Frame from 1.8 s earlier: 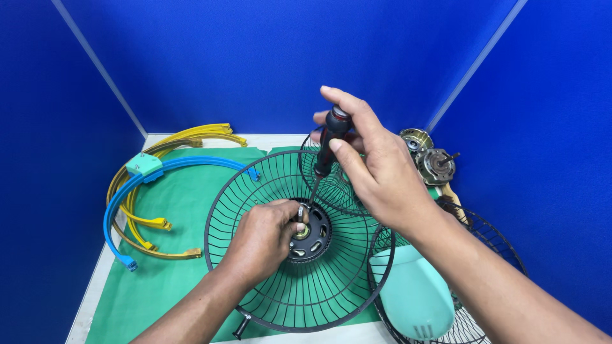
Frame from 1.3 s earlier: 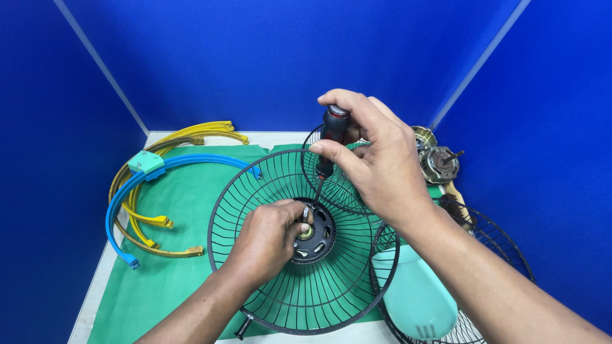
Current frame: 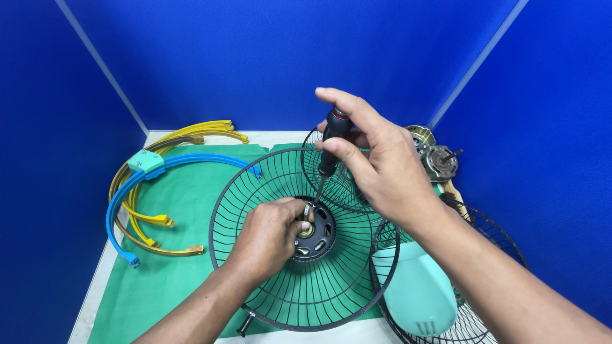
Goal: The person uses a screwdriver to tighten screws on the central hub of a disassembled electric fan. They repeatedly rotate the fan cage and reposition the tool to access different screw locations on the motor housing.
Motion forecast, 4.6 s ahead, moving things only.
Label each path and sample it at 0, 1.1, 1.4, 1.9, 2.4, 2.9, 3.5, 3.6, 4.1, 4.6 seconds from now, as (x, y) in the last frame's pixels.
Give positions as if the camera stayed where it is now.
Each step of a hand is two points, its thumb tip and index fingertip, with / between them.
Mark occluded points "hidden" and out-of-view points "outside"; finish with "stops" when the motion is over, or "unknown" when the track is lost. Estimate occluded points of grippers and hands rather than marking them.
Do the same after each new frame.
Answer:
right hand: (327, 142)/(322, 92) (334, 135)/(330, 89) (329, 142)/(330, 85) (335, 141)/(328, 98) (337, 137)/(333, 88) (331, 147)/(330, 104) (328, 143)/(321, 96) (322, 147)/(320, 102) (336, 141)/(330, 92) (332, 139)/(330, 92)

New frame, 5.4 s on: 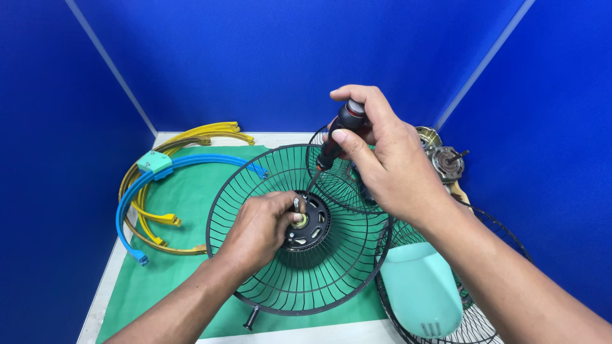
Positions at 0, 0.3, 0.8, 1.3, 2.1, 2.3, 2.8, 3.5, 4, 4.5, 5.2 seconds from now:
black and red screwdriver: (333, 145) (336, 146) (327, 151) (329, 151) (328, 153) (325, 149) (326, 154) (374, 134) (332, 197) (346, 203) (364, 202)
left hand: (297, 216)/(300, 210) (298, 218)/(305, 219) (301, 217)/(308, 216) (302, 218)/(308, 217) (303, 219)/(310, 217) (303, 218)/(308, 217) (302, 219)/(311, 216) (301, 219)/(308, 218) (302, 219)/(299, 204) (307, 221)/(305, 200) (308, 223)/(307, 218)
right hand: (338, 134)/(337, 97) (342, 130)/(337, 85) (332, 145)/(322, 95) (325, 137)/(321, 94) (321, 140)/(323, 103) (327, 142)/(319, 94) (319, 142)/(321, 101) (381, 93)/(388, 59) (305, 217)/(313, 209) (299, 209)/(313, 206) (344, 223)/(352, 212)

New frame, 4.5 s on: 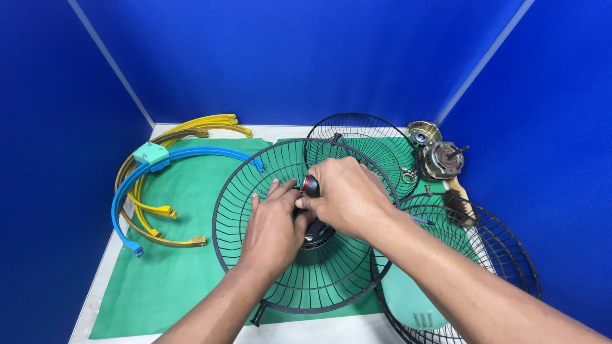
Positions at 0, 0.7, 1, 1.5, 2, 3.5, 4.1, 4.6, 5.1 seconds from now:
black and red screwdriver: (349, 198) (367, 196) (358, 215) (354, 222) (382, 143) (368, 156) (371, 157) (372, 153) (356, 155)
left hand: (309, 215)/(307, 194) (310, 217)/(309, 213) (310, 217)/(307, 209) (310, 216)/(311, 204) (316, 221)/(318, 209) stops
right hand: (302, 203)/(316, 200) (346, 217)/(355, 207) (338, 233)/(348, 227) (339, 236)/(345, 228) (386, 128)/(386, 108) (367, 149)/(370, 107) (375, 147)/(360, 111) (377, 144)/(363, 105) (352, 150)/(341, 106)

